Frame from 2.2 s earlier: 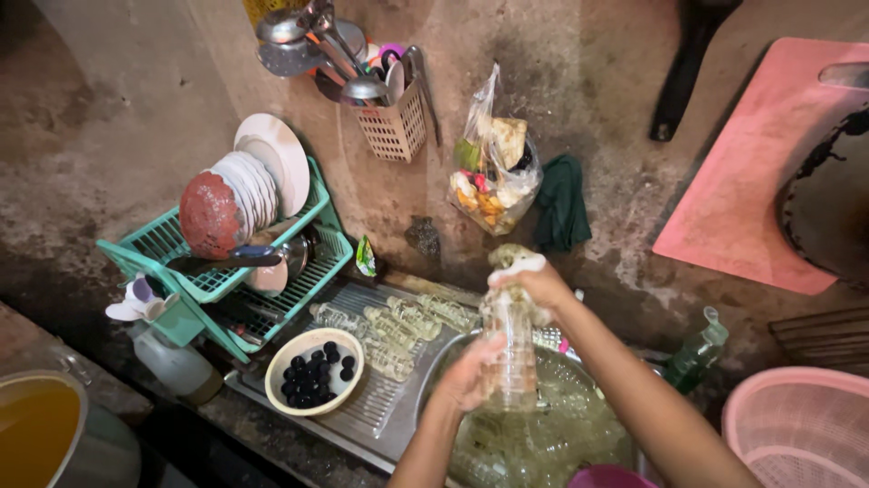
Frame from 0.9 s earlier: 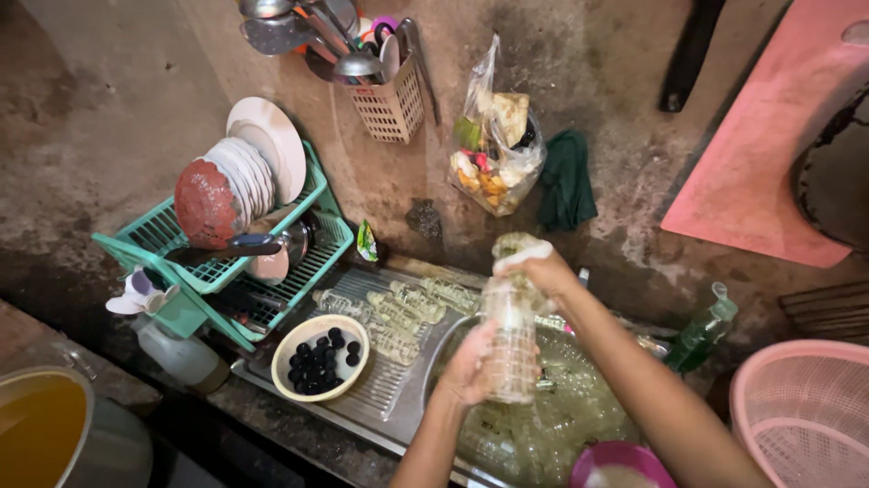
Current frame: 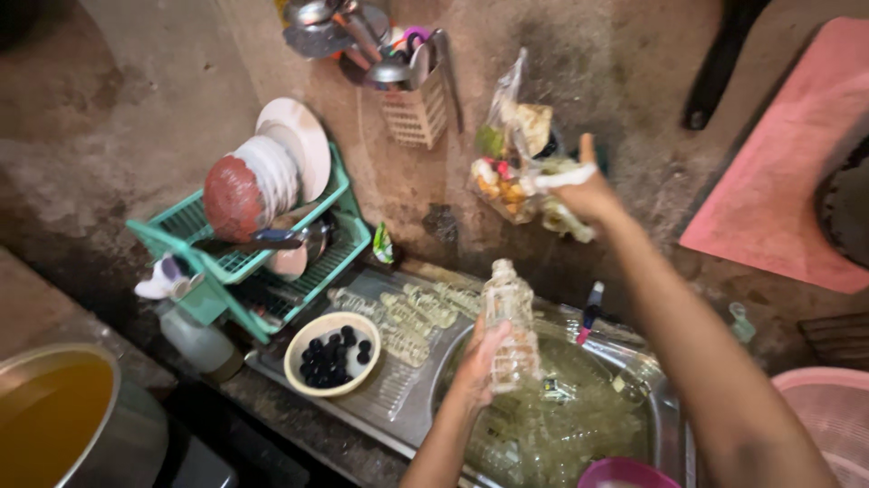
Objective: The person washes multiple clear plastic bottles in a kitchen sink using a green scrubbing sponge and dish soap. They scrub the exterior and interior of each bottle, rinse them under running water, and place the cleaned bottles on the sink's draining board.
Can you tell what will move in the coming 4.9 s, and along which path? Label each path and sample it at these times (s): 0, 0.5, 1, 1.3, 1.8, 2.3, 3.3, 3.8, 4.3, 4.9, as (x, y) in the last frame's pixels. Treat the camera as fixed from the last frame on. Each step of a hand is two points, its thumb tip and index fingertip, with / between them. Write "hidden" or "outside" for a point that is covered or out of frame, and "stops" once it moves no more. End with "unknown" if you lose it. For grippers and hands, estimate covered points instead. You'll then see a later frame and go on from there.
green soapy scrubbing sponge: (562, 198) (512, 323) (535, 280) (541, 283) (580, 175) (586, 183) (493, 366) (555, 404) (569, 435) (558, 412)
clear plastic bottle: (511, 328) (502, 309) (523, 357) (534, 357) (515, 319) (507, 289) (485, 350) (415, 341) (403, 302) (403, 302)
left hand: (505, 324)/(498, 301) (499, 313)/(498, 292) (541, 370)/(523, 324) (544, 366)/(526, 324) (509, 322)/(495, 300) (494, 297)/(486, 287) (485, 352)/(500, 352) (421, 345)/(420, 352) (468, 401)/(475, 389) (471, 404)/(481, 395)
right hand: (541, 188)/(580, 144) (497, 337)/(507, 298) (514, 297)/(518, 270) (522, 293)/(528, 275) (574, 191)/(598, 127) (565, 177)/(617, 137) (472, 387)/(471, 354) (552, 373)/(542, 377) (577, 422)/(554, 406) (553, 404)/(549, 409)

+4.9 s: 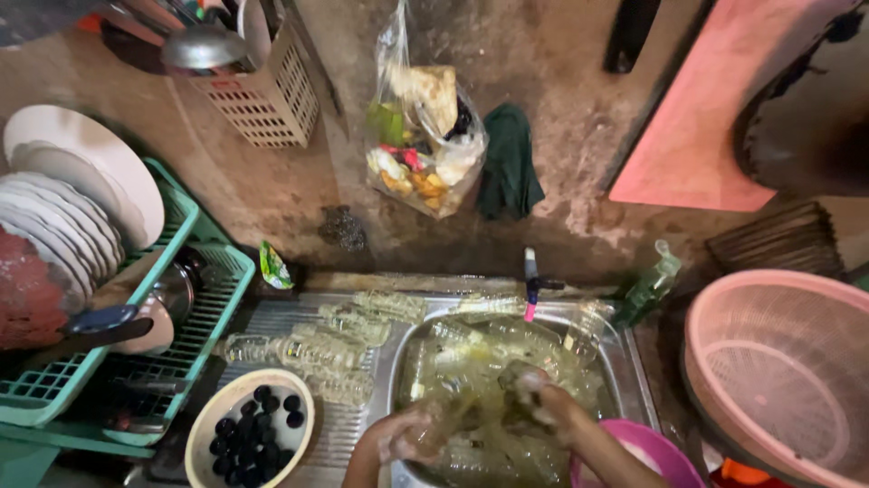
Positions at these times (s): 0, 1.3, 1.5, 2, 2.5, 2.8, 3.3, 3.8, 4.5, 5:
green soapy scrubbing sponge: (523, 393) (525, 295) (525, 295) (508, 345) (511, 295) (514, 289) (525, 304) (487, 366) (531, 384) (557, 384)
clear plastic bottle: (441, 423) (528, 365) (538, 397) (488, 345) (513, 382) (531, 360) (514, 376) (458, 365) (310, 326) (285, 318)
left hand: (435, 423)/(439, 401) (529, 409)/(517, 364) (518, 403)/(535, 370) (482, 333)/(473, 315) (484, 336)/(518, 355) (529, 380)/(506, 328) (506, 360)/(496, 329) (448, 338)/(469, 340) (360, 338)/(329, 344) (515, 472)/(536, 438)
right hand: (517, 389)/(513, 393) (509, 311)/(509, 287) (512, 310)/(506, 294) (489, 345)/(489, 332) (493, 294)/(490, 276) (506, 299)/(504, 276) (512, 298)/(506, 287) (472, 368)/(467, 348) (523, 378)/(523, 371) (547, 367)/(541, 368)

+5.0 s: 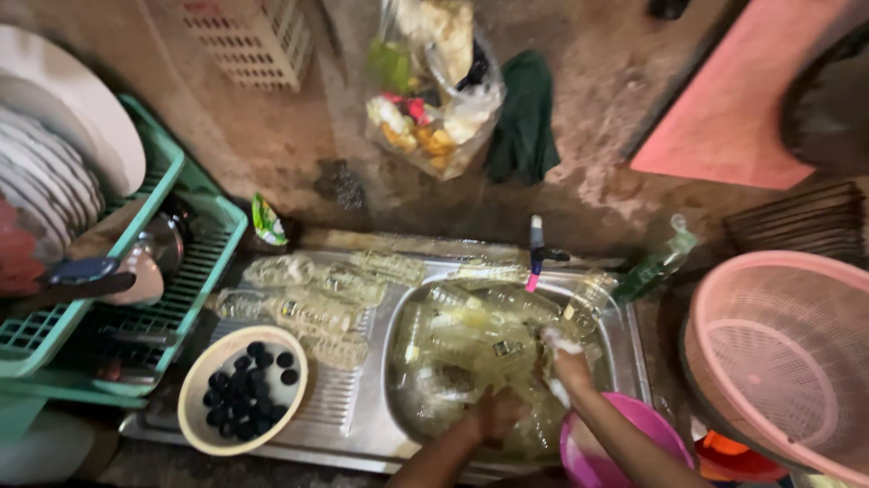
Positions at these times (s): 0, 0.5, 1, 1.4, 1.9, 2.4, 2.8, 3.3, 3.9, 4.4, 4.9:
green soapy scrubbing sponge: (555, 352) (556, 322) (521, 270) (519, 236) (545, 230) (538, 238) (533, 250) (514, 244) (524, 251) (511, 341) (508, 313)
clear plastic bottle: hidden (474, 328) (495, 305) (528, 333) (546, 339) (539, 348) (525, 327) (511, 329) (511, 323) (474, 300) (455, 306)
left hand: (507, 433)/(530, 402) (480, 315)/(469, 297) (476, 286)/(475, 273) (523, 323)/(500, 276) (517, 337)/(552, 310) (502, 337)/(545, 315) (517, 309)/(491, 275) (476, 289)/(515, 301) (499, 296)/(497, 280) (458, 277)/(475, 274) (473, 298)/(432, 280)
right hand: (547, 335)/(540, 336) (543, 302)/(525, 298) (494, 273)/(489, 263) (497, 255)/(502, 225) (527, 248)/(527, 230) (522, 255)/(524, 233) (532, 232)/(522, 220) (496, 254)/(498, 239) (507, 257)/(506, 249) (482, 340)/(492, 307) (500, 319)/(488, 294)

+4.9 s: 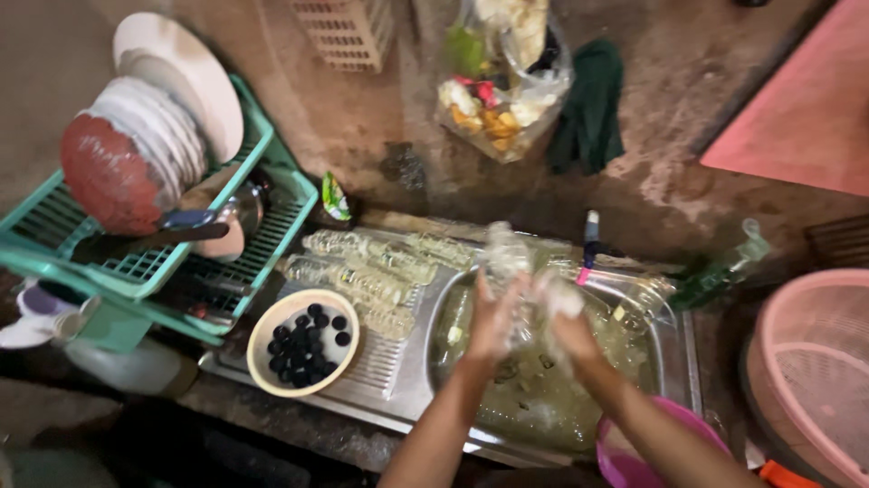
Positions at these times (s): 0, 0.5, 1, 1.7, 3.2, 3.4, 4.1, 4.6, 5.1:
green soapy scrubbing sponge: (557, 301) (565, 359) (604, 322) (638, 353) (612, 256) (588, 263) (610, 218) (612, 222) (631, 224)
clear plastic bottle: (506, 282) (400, 274) (395, 222) stops
clear plastic bottle: hidden hidden hidden (592, 374) (572, 280) (552, 251) (583, 295) (579, 306) (573, 299)
left hand: (524, 282)/(484, 263) (399, 275)/(394, 280) (528, 347)/(533, 338) (594, 394)/(587, 367) (567, 326)/(556, 260) (562, 289)/(527, 240) (587, 352)/(578, 279) (591, 345)/(579, 289) (585, 320)/(554, 258)
right hand: (548, 305)/(539, 281) (556, 320)/(548, 334) (617, 292)/(584, 299) (650, 316)/(622, 318) (609, 232)/(599, 231) (579, 252)/(583, 246) (596, 236)/(591, 213) (595, 241)/(602, 214) (604, 226)/(620, 200)

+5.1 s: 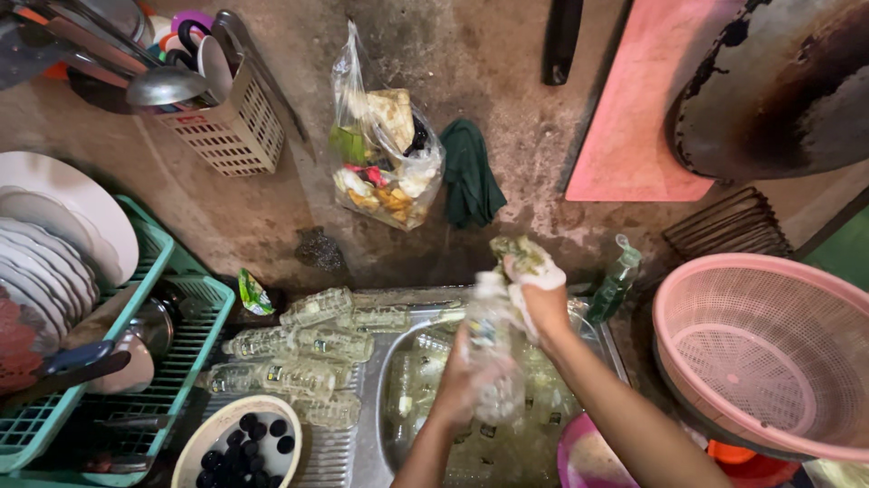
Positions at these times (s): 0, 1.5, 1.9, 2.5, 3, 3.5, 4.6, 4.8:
green soapy scrubbing sponge: (525, 267) (493, 282) (495, 286) (463, 363) (506, 353) (517, 350) (528, 343) (500, 330)
clear plastic bottle: (494, 348) (485, 358) (483, 364) (437, 371) (370, 379) (300, 330) stops
clear plastic bottle: hidden hidden hidden hidden hidden hidden (439, 356) (464, 331)
left hand: (508, 365)/(470, 312) (505, 382)/(480, 326) (507, 375)/(483, 330) (442, 351)/(459, 342) (363, 359)/(379, 356) (400, 361)/(374, 358) (445, 345)/(428, 340) (473, 353)/(450, 328)
right hand: (504, 273)/(511, 248) (478, 295)/(479, 272) (479, 301)/(483, 277) (437, 407)/(428, 385) (499, 365)/(496, 336) (499, 341)/(503, 325) (524, 332)/(521, 327) (489, 324)/(491, 307)

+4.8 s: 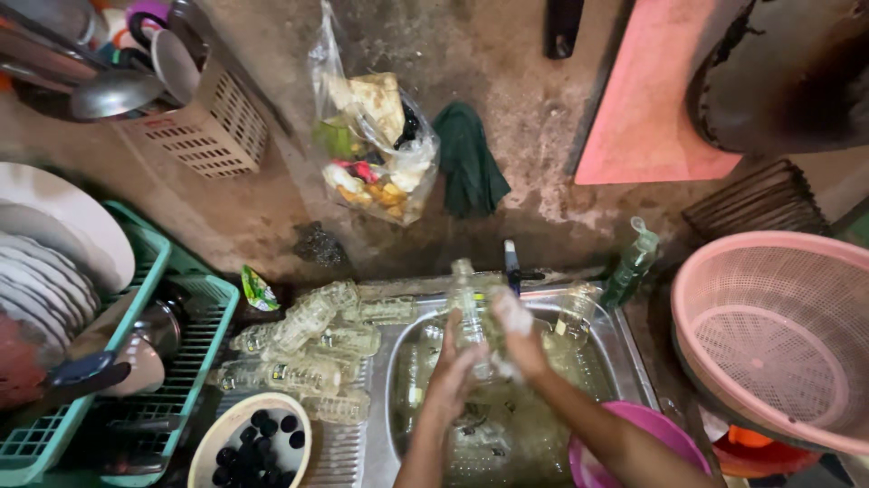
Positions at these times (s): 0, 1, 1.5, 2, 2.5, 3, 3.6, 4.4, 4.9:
green soapy scrubbing sponge: (506, 319) (506, 262) (529, 285) (552, 316) (546, 362) (550, 394) (560, 382) (621, 452) (616, 428)
clear plastic bottle: (470, 320) (494, 360) (496, 396) (511, 390) (497, 408) (379, 442) (371, 434) stops
left hand: (479, 344)/(455, 317) (472, 344)/(510, 336) (502, 408)/(528, 374) (523, 362)/(515, 342) (498, 364)/(502, 364) (428, 434)/(410, 406) (492, 426)/(483, 401) (555, 433)/(507, 419) (516, 394)/(523, 400)
right hand: (495, 313)/(497, 295) (492, 271)/(489, 248) (518, 291)/(509, 282) (535, 303)/(531, 302) (536, 361)/(523, 346) (544, 359)/(525, 371) (567, 349)/(539, 352) (598, 472)/(612, 434) (602, 436)/(621, 415)

